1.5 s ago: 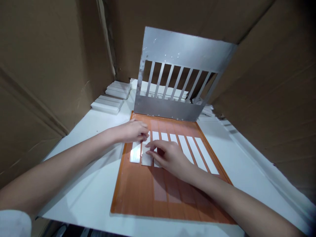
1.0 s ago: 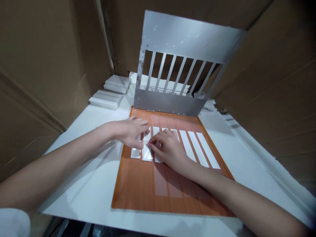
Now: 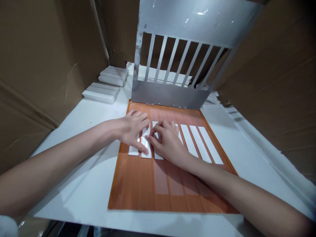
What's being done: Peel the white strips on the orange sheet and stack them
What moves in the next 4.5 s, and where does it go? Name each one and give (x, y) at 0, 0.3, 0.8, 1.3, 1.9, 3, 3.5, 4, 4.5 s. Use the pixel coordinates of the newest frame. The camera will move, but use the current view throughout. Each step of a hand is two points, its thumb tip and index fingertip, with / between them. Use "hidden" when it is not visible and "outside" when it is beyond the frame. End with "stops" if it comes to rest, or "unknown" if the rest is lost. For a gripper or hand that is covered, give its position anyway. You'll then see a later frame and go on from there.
left hand: (148, 154)/(143, 133) (147, 153)/(145, 131) (147, 153)/(145, 131) (147, 152)/(145, 131) (149, 155)/(144, 132) (153, 153)/(144, 132) (152, 149)/(144, 132) (152, 147)/(144, 132) (150, 134)/(143, 130)
right hand: (147, 135)/(151, 138) (147, 135)/(151, 138) (147, 135)/(151, 138) (147, 135)/(151, 138) (147, 135)/(151, 138) (148, 134)/(151, 137) (147, 135)/(151, 138) (149, 131)/(154, 132) (160, 168)/(152, 167)

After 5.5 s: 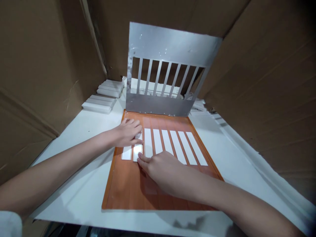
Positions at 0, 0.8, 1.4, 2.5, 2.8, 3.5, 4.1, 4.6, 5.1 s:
left hand: (144, 142)/(137, 136) (148, 139)/(149, 140) (148, 140)/(149, 140) (156, 157)/(149, 140) (155, 156)/(147, 139) (154, 156)/(149, 127) (153, 154)/(149, 129) stops
right hand: (153, 170)/(147, 171) (152, 171)/(148, 170) (158, 122)/(154, 125) (149, 122)/(148, 123) (149, 124)/(145, 119) (154, 139)/(145, 140) (151, 142)/(145, 143) stops

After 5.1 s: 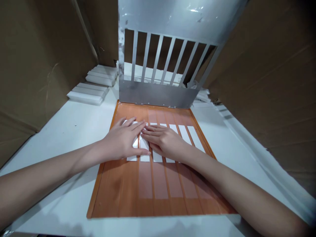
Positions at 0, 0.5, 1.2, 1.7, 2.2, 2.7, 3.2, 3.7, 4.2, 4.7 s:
left hand: (149, 150)/(148, 124) (150, 153)/(148, 125) (150, 152)/(147, 126) (147, 150)/(144, 133) (144, 150)/(143, 134) (143, 134)/(143, 136) (140, 138)/(144, 134) (148, 153)/(144, 135) (148, 151)/(144, 134) (148, 148)/(144, 134)
right hand: (149, 140)/(141, 138) (148, 139)/(140, 138) (147, 144)/(142, 147) (147, 208)/(149, 193) (145, 174)/(140, 163) (146, 143)/(144, 146) (148, 141)/(148, 142) (147, 138)/(148, 142) stops

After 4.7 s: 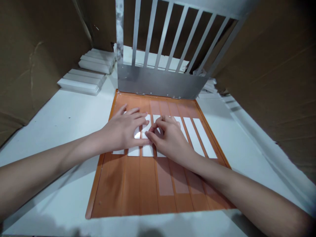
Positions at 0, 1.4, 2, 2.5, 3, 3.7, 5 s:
left hand: (151, 142)/(146, 127) (148, 125)/(144, 126) (154, 123)/(150, 108) (155, 120)/(157, 113) (159, 129)/(160, 131) (171, 154)/(162, 127) (169, 149)/(160, 114)
right hand: (149, 131)/(150, 135) (162, 163)/(158, 169) (163, 166)/(158, 172) (160, 165)/(157, 170) (159, 159)/(154, 163) (159, 105)/(158, 107) (166, 130)/(159, 131)

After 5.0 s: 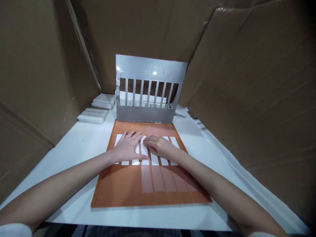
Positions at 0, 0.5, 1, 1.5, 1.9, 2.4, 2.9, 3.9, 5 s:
left hand: (149, 158)/(145, 135) (148, 157)/(145, 136) (148, 157)/(145, 137) (148, 157)/(145, 137) (149, 158)/(145, 137) (149, 157)/(147, 138) (148, 158)/(147, 139) (147, 156)/(147, 144) (143, 142)/(144, 144)
right hand: (148, 145)/(144, 146) (147, 147)/(143, 148) (146, 150)/(143, 149) (146, 149)/(143, 149) (146, 149)/(143, 149) (147, 149)/(144, 150) (146, 154)/(145, 156) (147, 190)/(149, 177) (147, 176)/(143, 160)

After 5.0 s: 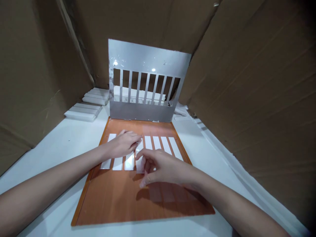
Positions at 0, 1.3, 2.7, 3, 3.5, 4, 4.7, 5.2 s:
left hand: (138, 142)/(140, 145) (143, 160)/(140, 146) (142, 158)/(141, 144) (142, 158)/(139, 146) (143, 157)/(139, 146) (143, 153)/(140, 144) (145, 151)/(140, 145) (146, 145)/(145, 142)
right hand: (142, 185)/(137, 165) (143, 149)/(142, 153) (142, 148)/(142, 152) (142, 149)/(142, 153) (142, 148)/(142, 152) (143, 145)/(145, 146) (149, 172)/(145, 182) (138, 173)/(141, 177)

